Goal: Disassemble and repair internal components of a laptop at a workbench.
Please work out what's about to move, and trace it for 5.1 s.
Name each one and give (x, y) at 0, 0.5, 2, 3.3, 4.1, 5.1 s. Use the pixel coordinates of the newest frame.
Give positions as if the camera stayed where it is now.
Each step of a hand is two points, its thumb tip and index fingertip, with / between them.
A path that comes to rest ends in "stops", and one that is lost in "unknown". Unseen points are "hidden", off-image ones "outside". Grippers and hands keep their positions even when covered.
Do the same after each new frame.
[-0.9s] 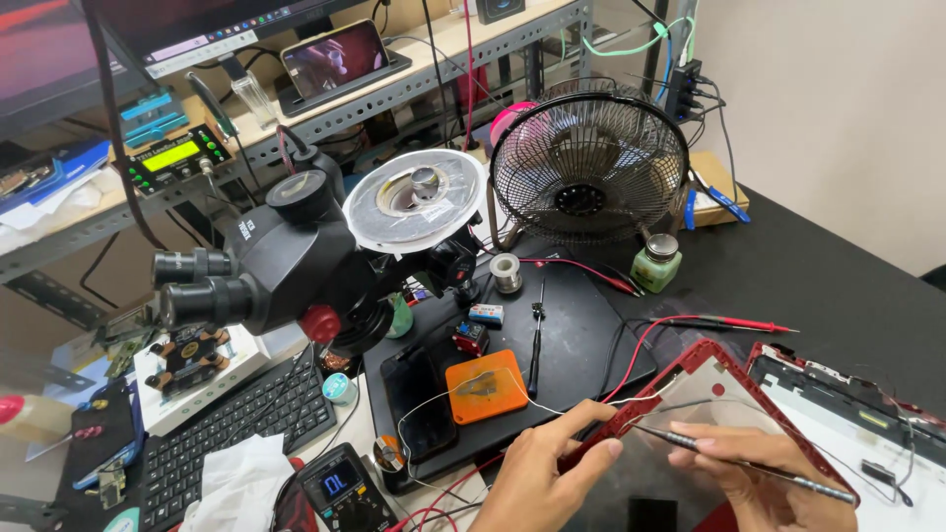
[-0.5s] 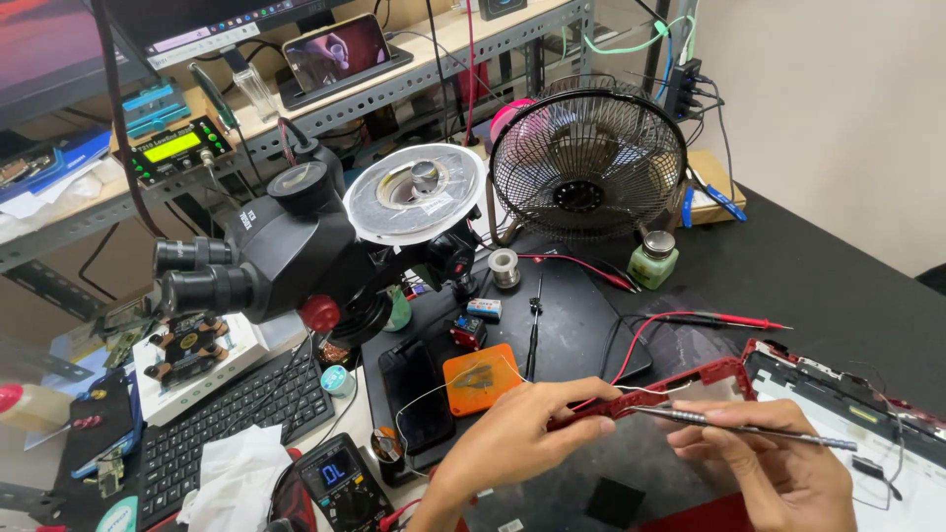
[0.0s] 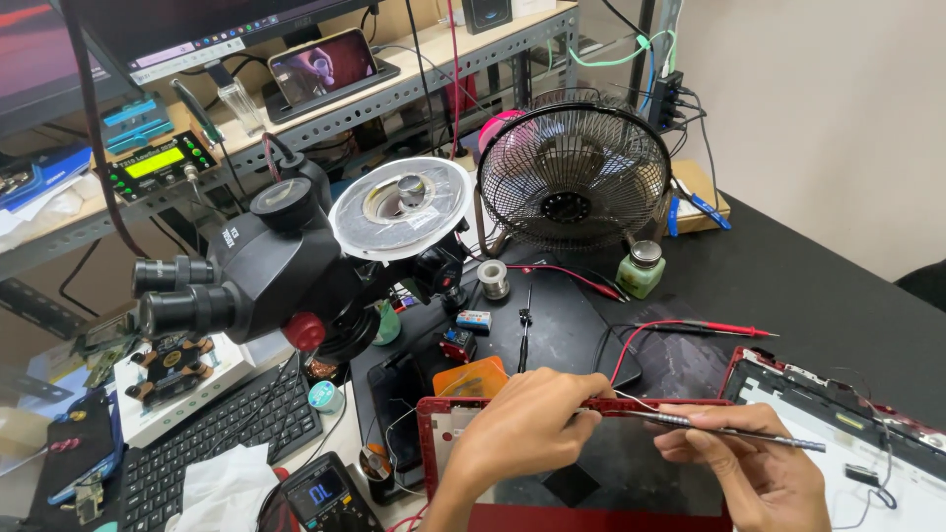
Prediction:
thin metal pry tool: (715, 429) (727, 430) (733, 432) (745, 440) (737, 438) (750, 438)
left hand: (591, 419)/(604, 406) (613, 413)/(615, 401) (599, 400)/(593, 388) (608, 408)/(591, 397) (606, 402)/(589, 391) (604, 402)/(597, 388)
right hand: (705, 434)/(696, 419) (712, 434)/(703, 420) (711, 441)/(711, 421) (716, 444)/(712, 425) (715, 442)/(711, 426) (720, 437)/(717, 421)

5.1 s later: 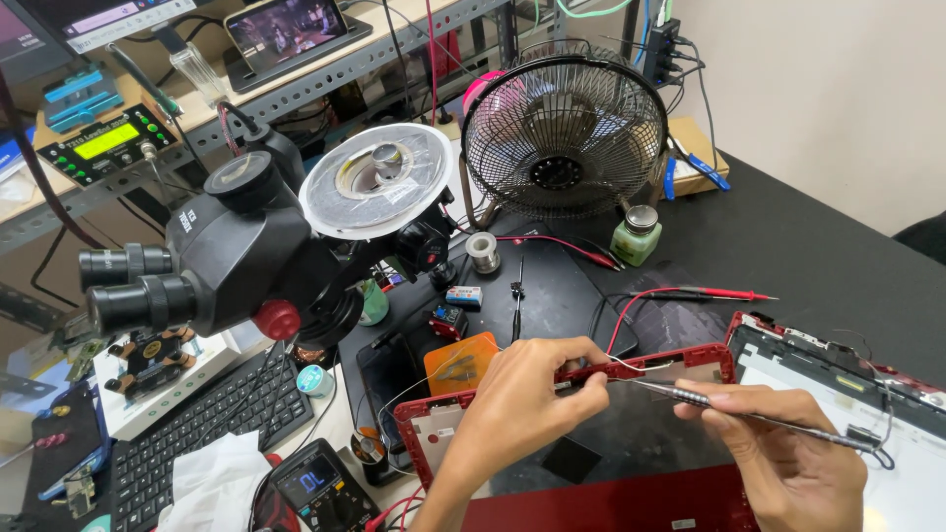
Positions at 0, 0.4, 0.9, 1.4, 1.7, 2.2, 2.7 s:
red laptop lid cover: (573, 451) (580, 450) (581, 449) (578, 446) (573, 446) (555, 440) (554, 443)
thin metal pry tool: (754, 415) (748, 416) (755, 418) (750, 421) (741, 430) stops
left hand: (603, 382)/(594, 367) (603, 379)/(600, 367) (610, 379)/(598, 362) (607, 380)/(596, 363) (620, 379)/(601, 368) (595, 367)/(574, 364) (604, 371)/(592, 360)
right hand: (722, 415)/(720, 398) (721, 421)/(724, 402) (726, 418)/(730, 402) (716, 419)/(724, 401) (706, 428)/(713, 407) (709, 434)/(718, 405) (707, 424)/(711, 402)

